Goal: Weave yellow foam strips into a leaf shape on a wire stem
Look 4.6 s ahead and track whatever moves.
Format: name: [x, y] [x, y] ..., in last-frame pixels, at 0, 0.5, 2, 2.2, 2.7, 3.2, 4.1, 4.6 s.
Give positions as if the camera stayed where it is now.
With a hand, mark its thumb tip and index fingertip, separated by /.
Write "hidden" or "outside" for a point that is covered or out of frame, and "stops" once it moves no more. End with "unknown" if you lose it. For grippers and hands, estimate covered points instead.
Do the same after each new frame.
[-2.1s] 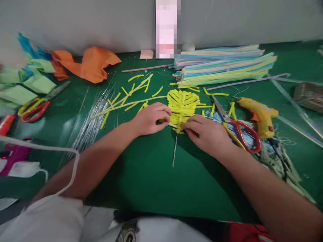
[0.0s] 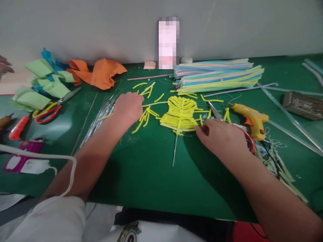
yellow woven leaf on wire stem: [179, 116] [180, 115] [176, 110] [180, 113] [178, 117] stops
left hand: [143, 106]/[143, 105] [169, 125]/[170, 124] [176, 124]/[168, 116] [181, 134]/[182, 129] [142, 93]/[143, 109] [149, 96]/[151, 117] [157, 106]/[155, 122] [160, 116]/[151, 120]
right hand: [197, 126]/[206, 134] [192, 132]/[195, 136] [191, 123]/[180, 122] [193, 123]/[189, 123] [191, 128]/[191, 127] stops

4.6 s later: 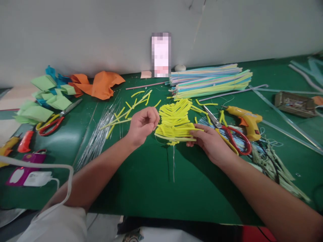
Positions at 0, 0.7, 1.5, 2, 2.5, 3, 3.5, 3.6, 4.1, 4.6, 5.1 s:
left hand: [157, 124]/[149, 128] [170, 127]/[176, 121] [166, 127]/[170, 125] [165, 131]/[165, 133] [154, 113]/[158, 106] [143, 109]/[145, 110] [165, 139]/[167, 140] [163, 138]/[167, 138] [163, 136]/[166, 138] [165, 139]/[167, 138] [168, 142]/[166, 138]
right hand: [187, 131]/[187, 131] [186, 141]/[184, 123] [192, 131]/[187, 131] [192, 128]/[191, 118] [184, 138]/[180, 134] [183, 140]/[178, 136] [189, 141]/[181, 138] [189, 141]/[182, 139] [188, 139]/[180, 138] [181, 140]/[181, 138] [180, 139]/[182, 139]

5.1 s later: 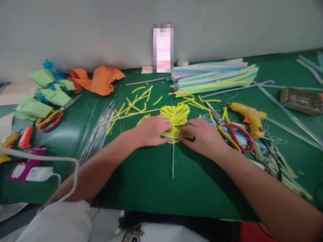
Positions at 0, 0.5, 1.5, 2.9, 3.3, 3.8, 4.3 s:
left hand: [169, 138]/[167, 134] [167, 135]/[168, 134] [169, 137]/[168, 134] [172, 135]/[175, 123] [173, 135]/[177, 119] stops
right hand: [181, 136]/[183, 135] [181, 136]/[183, 135] [180, 136]/[183, 135] [179, 134]/[179, 127] [179, 135]/[173, 123] [191, 132]/[183, 127] [193, 134]/[186, 129]

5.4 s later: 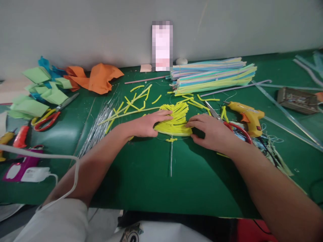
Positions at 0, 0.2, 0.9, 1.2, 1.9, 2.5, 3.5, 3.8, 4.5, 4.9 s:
long pale yellow strip: [129, 114] [129, 114] [129, 114] [129, 114] [129, 114] [129, 114] [129, 114] [129, 114] [129, 114] [130, 106]
left hand: [154, 132]/[176, 118] [155, 133]/[176, 119] [154, 129]/[174, 121] [163, 117]/[164, 117] [158, 108]/[152, 116] [168, 135]/[172, 126] [168, 132]/[170, 124] [167, 132]/[170, 124] unknown
right hand: [193, 134]/[185, 128] [193, 133]/[185, 128] [193, 134]/[185, 128] [194, 134]/[185, 128] [193, 134]/[185, 128] [190, 133]/[184, 126] [183, 134]/[177, 133] [184, 133]/[177, 135] [187, 129]/[180, 126] [187, 128]/[182, 124]

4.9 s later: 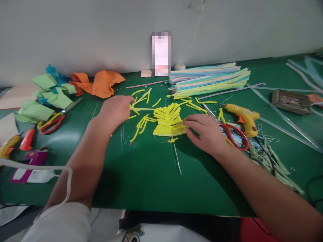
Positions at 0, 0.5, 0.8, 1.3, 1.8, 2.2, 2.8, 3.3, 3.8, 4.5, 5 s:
yellow woven leaf on wire stem: [169, 122] [169, 122] [169, 122] [170, 121] [184, 105] [188, 103] [184, 103] [183, 104] [182, 105] [176, 112] [174, 110]
long pale yellow strip: [132, 109] [109, 72] [105, 71] [135, 96] [130, 106] [147, 109] [148, 115] [148, 116] [149, 118] [148, 118] [146, 121]
left hand: [131, 109]/[135, 105] [108, 78]/[106, 74] [115, 72]/[118, 81] [149, 105]/[150, 112] [142, 105]/[145, 109] [151, 107]/[153, 110] [175, 120]/[174, 117] [173, 123]/[177, 118] [174, 123]/[179, 121] [177, 125]/[179, 123] [178, 127]/[179, 121]
right hand: [186, 130]/[181, 125] [180, 136]/[176, 130] [185, 129]/[183, 123] [187, 127]/[188, 127] [197, 118]/[200, 109] [198, 118]/[202, 108] [193, 120]/[197, 111] [191, 122]/[194, 112] [190, 122]/[193, 113] [193, 123]/[196, 114] [188, 129]/[185, 130]

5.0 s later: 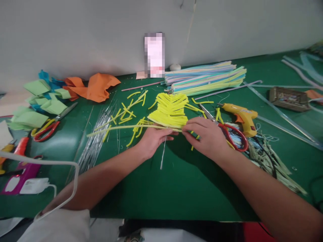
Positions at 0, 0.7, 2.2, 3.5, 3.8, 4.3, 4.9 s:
yellow woven leaf on wire stem: [170, 113] [168, 111] [185, 104] [182, 105] [182, 106] [179, 115] [176, 118]
long pale yellow strip: [141, 126] [154, 124] [189, 123] [186, 125] [186, 125] [183, 128] [182, 135]
left hand: [175, 130]/[176, 123] [172, 128]/[173, 124] [161, 118]/[158, 121] [163, 121]/[155, 110] [160, 120]/[159, 117] [160, 121]/[167, 126] [166, 124]/[170, 133]
right hand: [185, 131]/[182, 132] [197, 120]/[199, 121] [192, 121]/[191, 122] [190, 125]/[189, 123] [189, 125]/[188, 125] [189, 128]/[199, 128] [185, 137]/[179, 137]

